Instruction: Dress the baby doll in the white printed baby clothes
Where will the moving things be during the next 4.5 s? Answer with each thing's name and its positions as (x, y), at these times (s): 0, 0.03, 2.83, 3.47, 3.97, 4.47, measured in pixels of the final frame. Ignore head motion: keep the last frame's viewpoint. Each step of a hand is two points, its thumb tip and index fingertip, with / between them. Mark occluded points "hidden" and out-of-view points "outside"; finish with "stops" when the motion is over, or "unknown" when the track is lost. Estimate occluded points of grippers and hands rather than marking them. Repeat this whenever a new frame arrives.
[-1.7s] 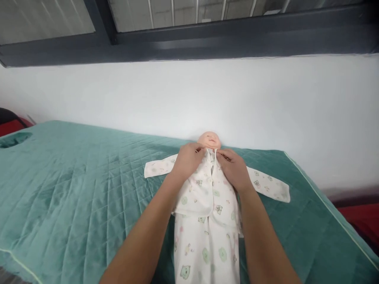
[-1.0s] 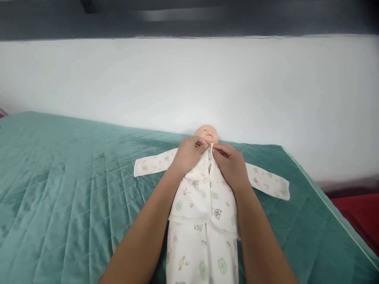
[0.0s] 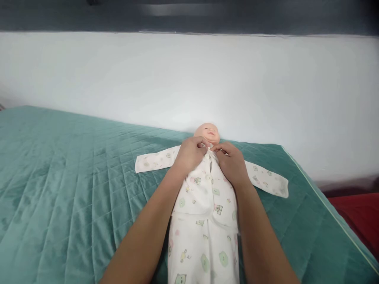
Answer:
white printed baby jacket: (207, 183) (206, 183) (210, 182) (210, 182) (210, 182) (197, 189)
left hand: (205, 148)/(211, 148) (205, 148)/(211, 148) (194, 153)/(200, 155) (194, 153)/(200, 155) (195, 153)/(201, 154) (202, 154)/(205, 161)

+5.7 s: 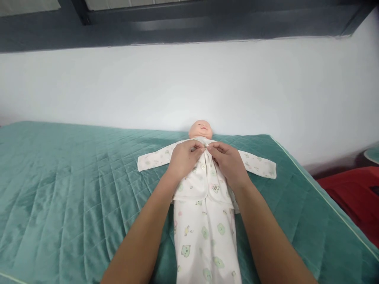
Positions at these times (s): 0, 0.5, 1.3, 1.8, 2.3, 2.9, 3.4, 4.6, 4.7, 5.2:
left hand: (202, 149)/(204, 153) (201, 153)/(202, 151) (200, 159)/(204, 155) (204, 169)/(205, 173) (203, 173)/(204, 177) (207, 171)/(205, 173) (206, 174)/(205, 171) (201, 170)/(202, 169) stops
right hand: (209, 149)/(206, 151) (202, 155)/(204, 153) (206, 166)/(206, 162) (209, 177)/(214, 179) (205, 172)/(207, 176) (207, 178)/(209, 172) (204, 180)/(207, 175) (209, 170)/(208, 171) (208, 171)/(207, 172) (207, 171)/(207, 177)

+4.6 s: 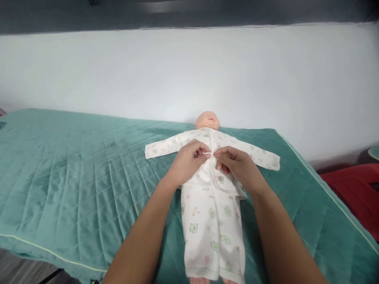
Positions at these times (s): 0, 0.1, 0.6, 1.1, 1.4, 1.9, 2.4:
left hand: (209, 156)/(209, 155) (207, 156)/(209, 153) (209, 156)/(211, 154) (195, 155)/(200, 154) (179, 187)/(186, 176) (176, 191)/(179, 193) (178, 193)/(179, 192)
right hand: (216, 156)/(214, 158) (215, 158)/(214, 159) (215, 157)/(213, 164) (229, 148)/(224, 146) (208, 165)/(201, 164) (209, 193)/(190, 188) (213, 196)/(206, 202)

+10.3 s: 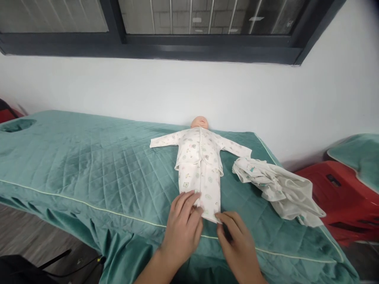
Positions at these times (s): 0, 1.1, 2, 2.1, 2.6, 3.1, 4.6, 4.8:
white printed baby jacket: (200, 149) (200, 149) (200, 149) (199, 149) (199, 153) (199, 154) (213, 144) (173, 147)
left hand: (197, 215)/(205, 211) (173, 212)/(178, 210) (189, 131)/(191, 127) (195, 127)/(199, 126) (197, 128)/(201, 128) (197, 129)/(202, 128) (185, 129)/(182, 133) (174, 126)/(171, 128)
right hand: (221, 225)/(215, 217) (202, 212)/(197, 211) (206, 134)/(210, 129) (202, 129)/(205, 125) (201, 129)/(199, 128) (200, 130)/(196, 129) unknown

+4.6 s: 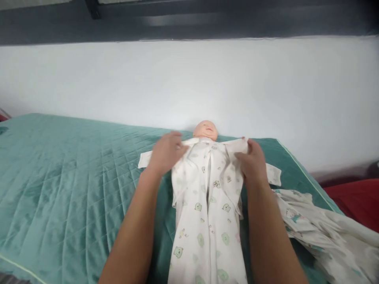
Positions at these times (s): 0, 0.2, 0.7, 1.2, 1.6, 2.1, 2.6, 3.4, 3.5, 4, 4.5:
white printed baby jacket: (230, 170) (170, 173) (172, 179) (168, 176) (172, 177) (174, 179) (179, 173) (179, 177) (179, 177) (177, 177) (173, 177)
baby doll in printed romper: (207, 201) (207, 201) (207, 201) (207, 201) (207, 200) (211, 204) (217, 203) (213, 204) (212, 201) (212, 201) (212, 196)
left hand: (187, 148)/(182, 154) (171, 142)/(168, 144) (174, 149)/(175, 146) (165, 155)/(164, 154) (167, 156)/(165, 155) (163, 155)/(165, 149) (156, 159)/(161, 150) (168, 160)/(170, 147) (169, 159)/(170, 147) (172, 156)/(176, 144) (242, 158)/(240, 155)

